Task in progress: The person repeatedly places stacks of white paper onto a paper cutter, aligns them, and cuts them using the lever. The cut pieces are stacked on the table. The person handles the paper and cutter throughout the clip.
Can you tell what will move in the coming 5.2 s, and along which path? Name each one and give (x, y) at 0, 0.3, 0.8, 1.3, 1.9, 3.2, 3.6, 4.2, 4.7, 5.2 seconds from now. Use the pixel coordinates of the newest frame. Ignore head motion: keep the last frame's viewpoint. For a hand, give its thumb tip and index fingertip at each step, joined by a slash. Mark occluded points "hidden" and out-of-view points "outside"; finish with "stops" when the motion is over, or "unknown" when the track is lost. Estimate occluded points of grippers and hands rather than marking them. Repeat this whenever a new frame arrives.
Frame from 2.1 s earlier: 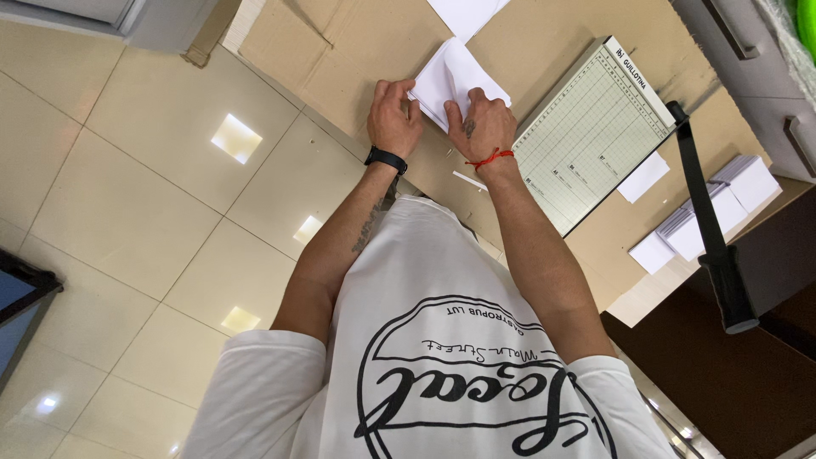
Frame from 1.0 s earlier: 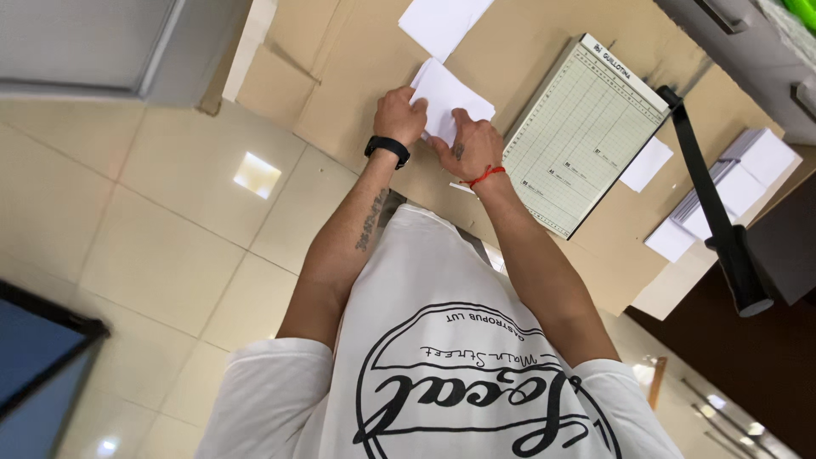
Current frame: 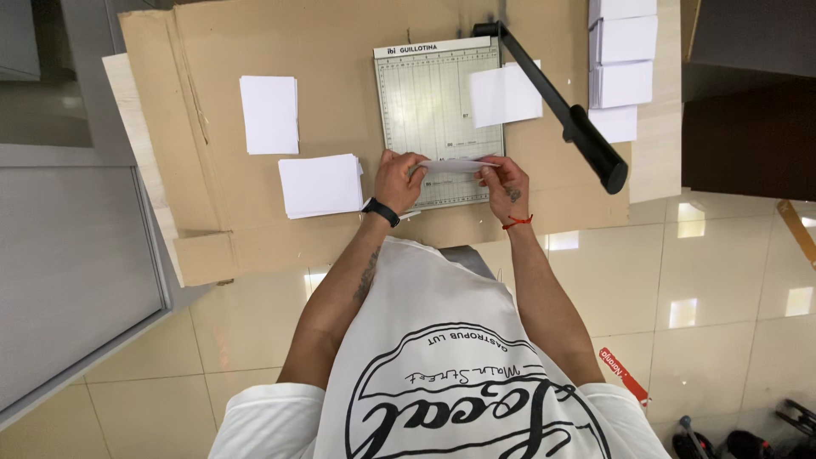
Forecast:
thin stack of white paper: (454, 164) (461, 164) (466, 157) (475, 165) (467, 160) (468, 161) (450, 169) stops
single white paper sheet: (501, 96) (501, 96) (501, 96) (501, 96) (562, 77) (542, 83) (494, 171) (337, 201) (297, 192) (305, 191)
left hand: (425, 166)/(427, 164) (430, 166)/(422, 173) (438, 160)/(442, 150) (449, 156)/(453, 153) (455, 153)/(436, 123) (452, 182)/(441, 159) (483, 179)/(471, 168) (338, 221)/(343, 233) (287, 212)/(288, 227) (411, 206)/(415, 192)
right hand: (483, 165)/(482, 158) (484, 165)/(494, 146) (486, 163)/(487, 152) (504, 161)/(502, 154) (545, 119)/(551, 103) (553, 103)/(547, 83) (492, 191)/(487, 146) (352, 180)/(355, 170) (312, 171)/(312, 162) (496, 164)/(501, 159)

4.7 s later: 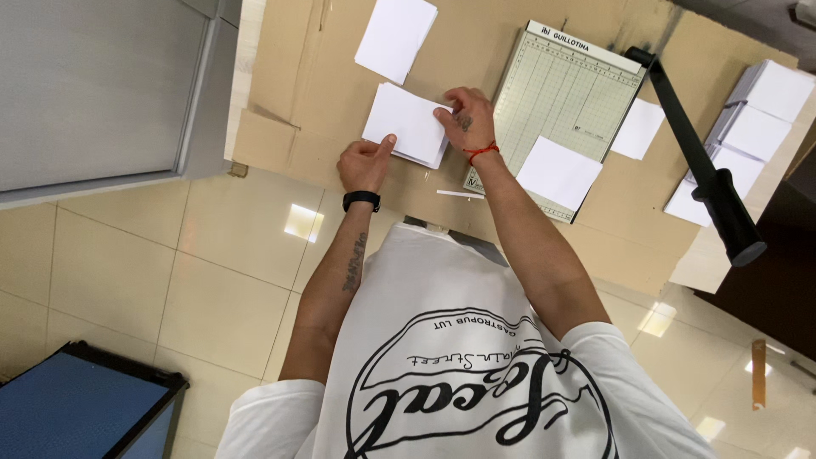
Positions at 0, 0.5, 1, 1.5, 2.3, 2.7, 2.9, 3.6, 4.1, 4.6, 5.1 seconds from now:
black paper cutter lever: (697, 159) (697, 159) (697, 159) (697, 159) (697, 159) (697, 159) (697, 159) (697, 159) (697, 159) (599, 188) (732, 175)
thin stack of white paper: (558, 173) (558, 173) (580, 175) (587, 172) (569, 164) (625, 132) (638, 118) (645, 114) (649, 115) (640, 124) (639, 123)
left hand: (393, 138)/(383, 153) (510, 190)/(520, 178) (546, 183)/(560, 165) (549, 159)/(558, 151) (533, 153)/(537, 148) (573, 123)/(579, 108) (604, 128)/(620, 106) (612, 130)/(628, 108) (614, 132)/(628, 111) (611, 139)/(625, 121) (613, 140)/(629, 121)
right hand: (437, 111)/(441, 102) (600, 189)/(607, 187) (589, 190)/(589, 189) (604, 182)/(610, 177) (591, 176)/(590, 175) (635, 148)/(636, 150) (652, 136)/(649, 135) (659, 132)/(654, 134) (815, 152)/(771, 142) (580, 248)/(578, 262) (716, 260)/(668, 244)

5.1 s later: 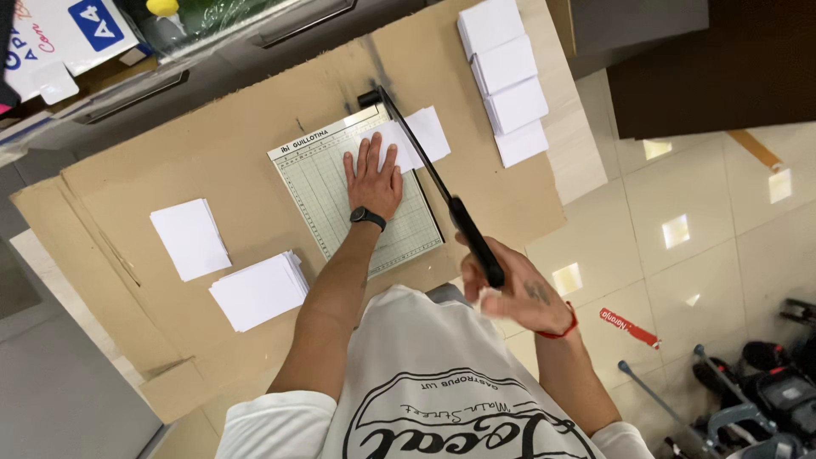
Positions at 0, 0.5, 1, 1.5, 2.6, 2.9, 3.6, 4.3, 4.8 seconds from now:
black paper cutter lever: (444, 189) (432, 176) stops
thin stack of white paper: (398, 145) (389, 152) (380, 164) hidden hidden hidden hidden hidden hidden
thin stack of white paper: hidden hidden hidden hidden (229, 296) (226, 300) (226, 300) (227, 297) (218, 311)
left hand: (399, 164)/(396, 142) (401, 171)/(401, 148) (400, 170)/(391, 142) (400, 231)/(394, 211) (244, 337)/(220, 323) (235, 343)/(214, 327) (234, 336)/(218, 325) (240, 338)/(223, 321) (185, 354)/(206, 330)
right hand: (475, 278)/(460, 262) (401, 166)/(406, 166) (455, 164)/(459, 164) (402, 228)/(406, 229) (265, 313)/(251, 299) (258, 320)/(250, 294) (242, 313)/(247, 293) (240, 310)/(248, 296) (240, 325)/(244, 301)

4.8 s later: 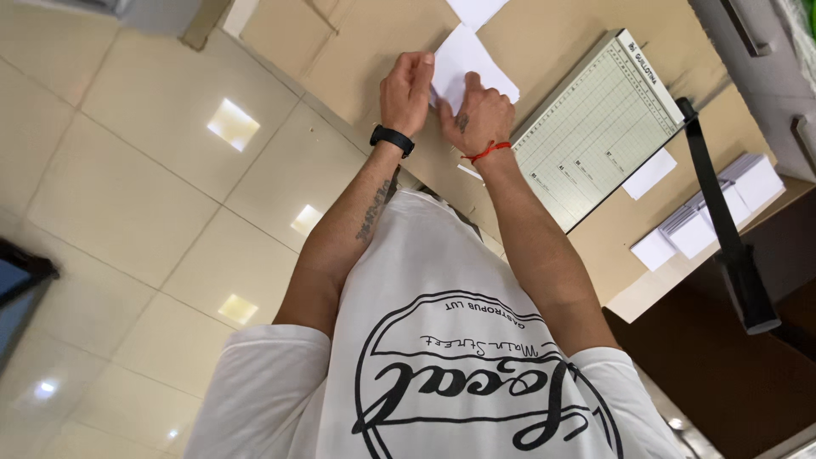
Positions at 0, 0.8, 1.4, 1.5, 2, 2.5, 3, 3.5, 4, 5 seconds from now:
black paper cutter lever: (720, 221) (720, 221) (720, 221) (720, 221) (720, 221) (720, 221) (720, 221) (720, 221) (656, 228) (707, 234)
thin stack of white paper: (469, 70) (559, 184) (578, 198) (580, 195) (627, 177) (656, 166) (656, 165) (663, 166) (652, 169) (649, 173)
left hand: (430, 58)/(434, 63) (534, 159)/(541, 155) (565, 176)/(558, 175) (565, 171)/(552, 172) (612, 158)/(620, 144) (638, 165)/(662, 146) (640, 169)/(663, 147) (637, 170)/(662, 150) (632, 172)/(650, 155) (632, 180)/(655, 164)
right hand: (444, 98)/(472, 90) (585, 202)/(591, 196) (589, 219)/(590, 212) (592, 217)/(592, 212) (632, 205)/(628, 206) (647, 189)/(646, 192) (650, 188)/(650, 200) outside/(808, 245) (644, 290)/(649, 289) (683, 290)/(692, 264)

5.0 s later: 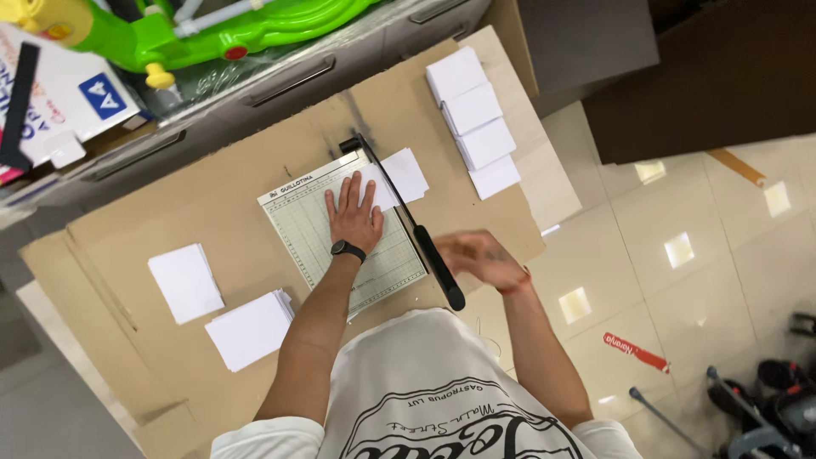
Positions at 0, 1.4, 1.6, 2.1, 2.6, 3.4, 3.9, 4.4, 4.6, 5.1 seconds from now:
thin stack of white paper: hidden (236, 332) (236, 332) (227, 336) (227, 337) (232, 336) (318, 279) (388, 220) (388, 198) (385, 184)
left hand: (378, 204)/(373, 179) (322, 320)/(315, 309) (315, 359)/(309, 349) (244, 380)/(225, 377) (235, 379)/(210, 375) (224, 355)/(227, 347) (300, 302)/(304, 299) (343, 265)/(338, 257) (340, 234)/(328, 219) (373, 210)/(366, 187)
right hand: (438, 264)/(424, 237) (282, 329)/(285, 322) (265, 351)/(259, 341) (262, 347)/(248, 339) (258, 352)/(243, 339) (254, 364)/(249, 348) (349, 291)/(348, 289) (422, 216)/(424, 216) (421, 192)/(421, 192) (411, 179)/(410, 180)

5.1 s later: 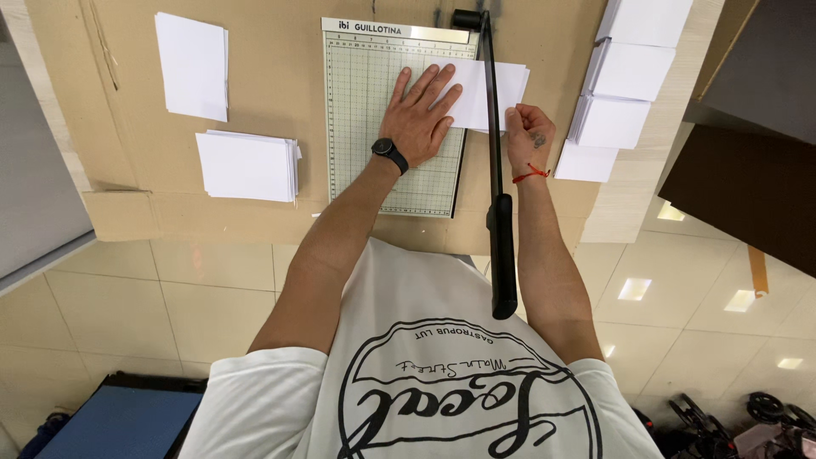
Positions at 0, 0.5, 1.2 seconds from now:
black paper cutter lever: (496, 166) (496, 166) (481, 192)
left hand: (451, 118)/(461, 86) (453, 119)/(464, 88) (458, 132)/(464, 103)
right hand: (511, 107)/(508, 107) (514, 115)/(511, 115) (474, 270)/(489, 249)

